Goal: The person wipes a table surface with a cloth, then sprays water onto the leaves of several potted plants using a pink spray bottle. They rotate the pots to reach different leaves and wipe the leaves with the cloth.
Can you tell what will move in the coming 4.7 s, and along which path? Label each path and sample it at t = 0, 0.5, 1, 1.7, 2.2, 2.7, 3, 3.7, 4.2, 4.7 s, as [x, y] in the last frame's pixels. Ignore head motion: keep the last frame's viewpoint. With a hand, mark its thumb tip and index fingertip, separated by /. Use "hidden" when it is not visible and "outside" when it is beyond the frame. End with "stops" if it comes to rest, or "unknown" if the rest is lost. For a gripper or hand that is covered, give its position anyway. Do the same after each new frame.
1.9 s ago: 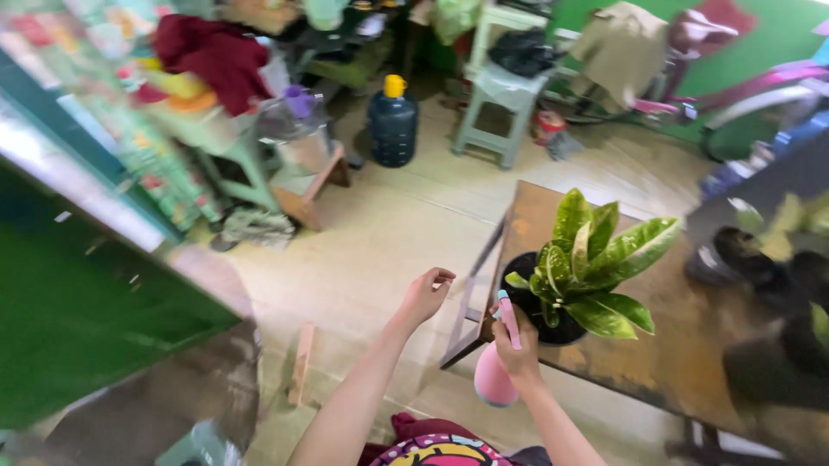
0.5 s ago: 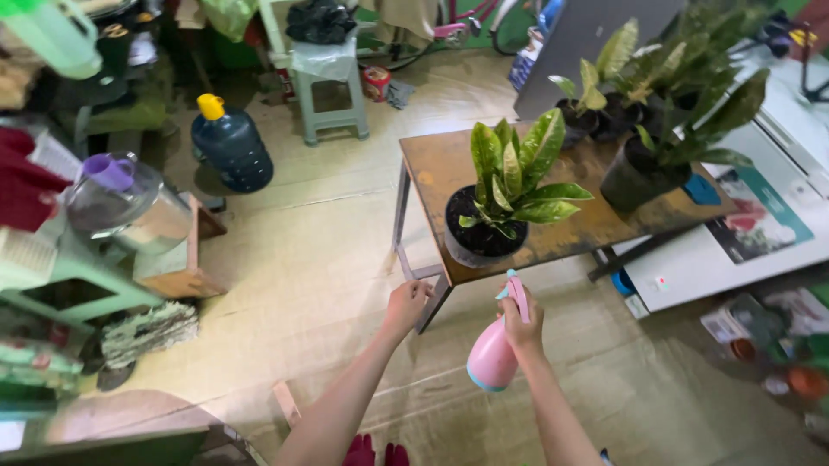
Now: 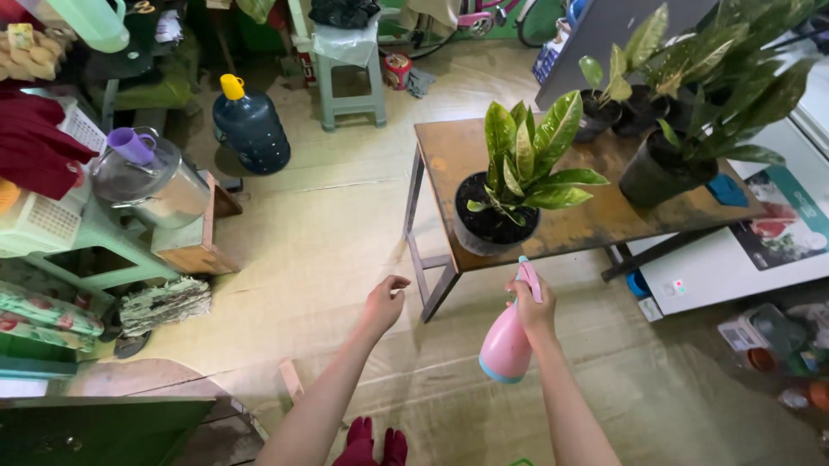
pink spray bottle: [509, 335] [516, 338] [517, 334] [525, 326] [534, 334] [540, 337] [539, 329] [537, 322] [559, 296] [561, 276]
left hand: [400, 295]/[409, 285] [447, 302]/[454, 293] [456, 289]/[463, 280] [469, 274]/[474, 266] [469, 266]/[465, 241] [472, 266]/[470, 242] [466, 270]/[467, 244] [464, 267]/[469, 245] [468, 262]/[468, 244] [479, 269]/[481, 246]
right hand: [512, 286]/[509, 285] [520, 291]/[518, 290] [517, 285]/[513, 284] [522, 278]/[517, 276] [525, 282]/[520, 285] [530, 288]/[525, 291] [532, 283]/[528, 284] [523, 273]/[520, 273] [528, 256]/[527, 260] [527, 240]/[523, 242]

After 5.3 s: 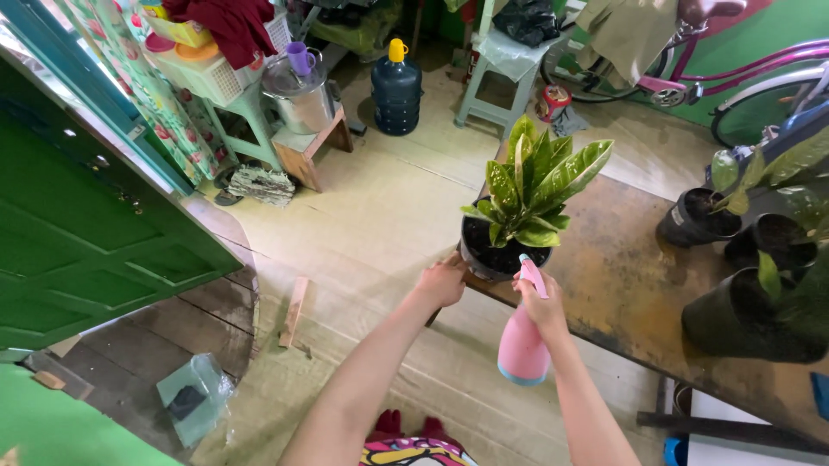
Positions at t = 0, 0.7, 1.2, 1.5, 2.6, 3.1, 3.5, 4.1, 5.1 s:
pink spray bottle: [523, 337] [564, 323] [580, 320] [584, 322] [575, 331] [578, 329] [581, 321] [580, 317] [589, 324]
left hand: [461, 283]/[466, 263] [471, 282]/[474, 256] [467, 284]/[469, 257] [473, 285]/[468, 256] [466, 284]/[470, 259] [465, 283]/[470, 259] [469, 264]/[454, 249] [481, 263]/[449, 242] [479, 261]/[450, 240]
right hand: [517, 285]/[515, 281] [535, 274]/[533, 275] [557, 274]/[552, 271] [552, 282]/[548, 280] [545, 284]/[543, 285] [558, 279]/[556, 283] [562, 272]/[557, 272] [560, 267]/[560, 272] [564, 275]/[565, 283]

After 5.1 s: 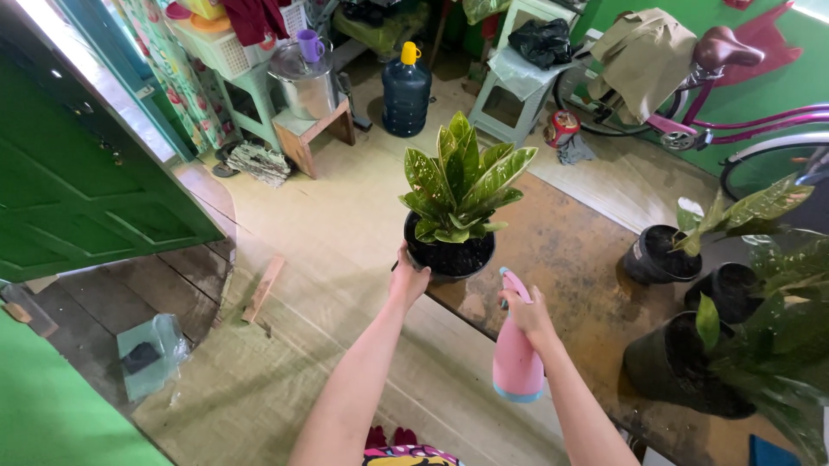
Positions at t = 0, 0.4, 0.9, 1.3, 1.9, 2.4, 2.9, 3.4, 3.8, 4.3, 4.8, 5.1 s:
pink spray bottle: [517, 349] [517, 353] [505, 354] [493, 353] [487, 344] [498, 333] [494, 313] [504, 308] [515, 310] stops
blue cloth: [772, 453] [772, 453] [772, 453] [772, 453] [772, 453] [772, 453] [772, 453] [772, 453] [772, 453] [772, 453] [772, 453] outside
left hand: [426, 269]/[403, 244] [424, 269]/[404, 244] [421, 271]/[403, 246] [424, 275]/[411, 254] [416, 279]/[415, 257] [406, 257]/[407, 250] [441, 310]/[452, 305] [489, 348]/[485, 322] [496, 353]/[499, 340] [617, 429]/[624, 422] outside outside
right hand: [501, 295]/[501, 304] [501, 299]/[502, 307] [483, 301]/[486, 309] [461, 301]/[460, 308] [463, 296]/[462, 295] [489, 287]/[486, 277] [500, 280]/[506, 283] [493, 299]/[517, 273] [514, 325]/[547, 292] [659, 424]/[668, 402] outside outside

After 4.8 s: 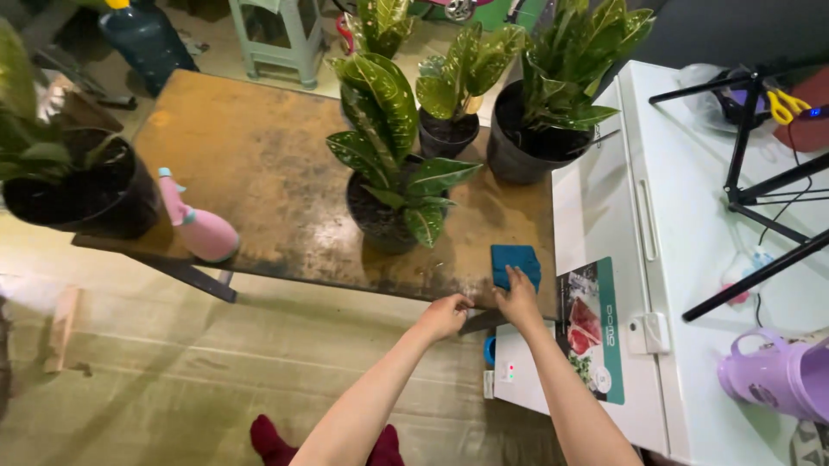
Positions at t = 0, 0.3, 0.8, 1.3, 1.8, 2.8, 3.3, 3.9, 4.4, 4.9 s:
blue cloth: [516, 265] [518, 266] [437, 248] [260, 257] [164, 265] [103, 196] [66, 189] [39, 190] [74, 189] [53, 196]
left hand: [462, 315]/[468, 307] [454, 317]/[460, 309] [385, 302]/[390, 293] [246, 257]/[250, 251] [158, 270]/[158, 267] [44, 184]/[52, 188] [68, 194]/[69, 170] [74, 209]/[75, 177] [80, 207]/[82, 178] outside/[37, 160]
right hand: [494, 291]/[506, 268] [507, 289]/[512, 264] [442, 262]/[445, 249] [282, 257]/[239, 244] [140, 292]/[123, 256] [102, 210]/[89, 183] [61, 198]/[38, 173] [49, 194]/[17, 171] [77, 205]/[72, 178] [68, 211]/[37, 185]

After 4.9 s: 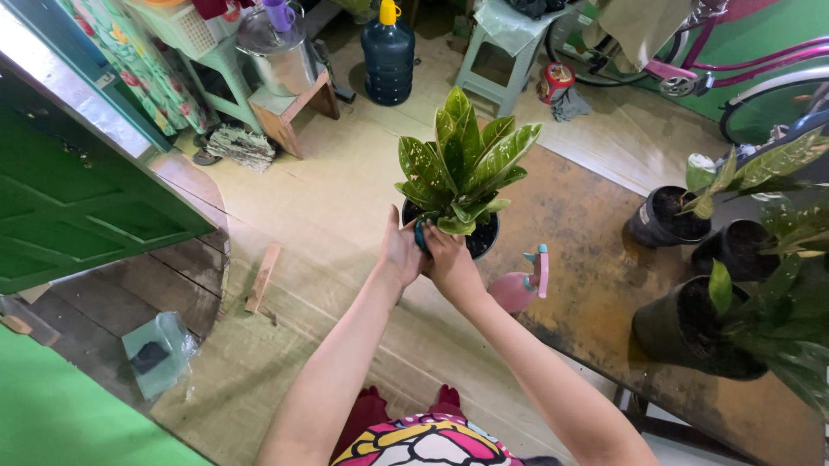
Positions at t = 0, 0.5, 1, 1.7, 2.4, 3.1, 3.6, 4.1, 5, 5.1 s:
blue cloth: [422, 237] [422, 233] [427, 229] [424, 247] [504, 221] [452, 255] [449, 233] [444, 234] [446, 244] [444, 237]
left hand: [391, 203]/[438, 210] [384, 206]/[428, 208] [389, 205]/[436, 208] [376, 206]/[430, 211] [450, 246]/[455, 238] [424, 212]/[452, 214] [415, 221]/[453, 216] [400, 223]/[448, 219] [395, 226]/[434, 215] [390, 225]/[437, 214]
right hand: [436, 257]/[424, 228] [445, 252]/[421, 221] [446, 237]/[432, 214] [447, 261]/[416, 236] [509, 232]/[498, 211] [467, 263]/[447, 244] [472, 246]/[440, 230] [471, 248]/[436, 225] [472, 253]/[435, 239] [473, 247]/[436, 229]

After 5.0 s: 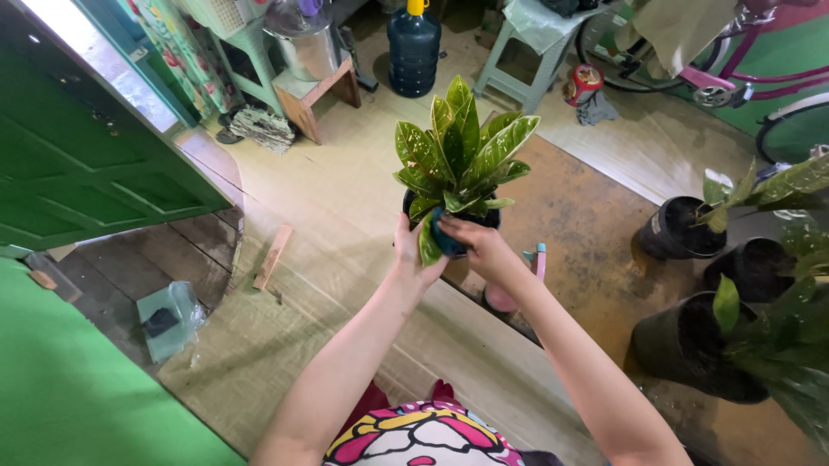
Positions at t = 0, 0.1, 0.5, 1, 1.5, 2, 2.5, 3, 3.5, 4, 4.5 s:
blue cloth: [446, 234] [445, 228] [434, 232] [432, 251] [442, 229] [433, 236] [455, 250] [479, 237] [440, 234] [427, 207] [416, 221]
left hand: [399, 213]/[439, 206] [394, 211]/[442, 205] [389, 210]/[436, 208] [394, 203]/[430, 213] [420, 213]/[435, 212] [389, 200]/[431, 213] [406, 197]/[433, 209] [398, 174]/[388, 169] [397, 180]/[399, 175] [399, 175]/[407, 184] [399, 164]/[410, 182]
right hand: [471, 246]/[435, 228] [473, 240]/[438, 219] [455, 251]/[421, 228] [453, 263]/[424, 246] [467, 243]/[435, 217] [457, 250]/[427, 232] [470, 243]/[451, 233] [463, 253]/[476, 221] [441, 240]/[437, 217] [440, 220]/[418, 190] [430, 233]/[410, 198]

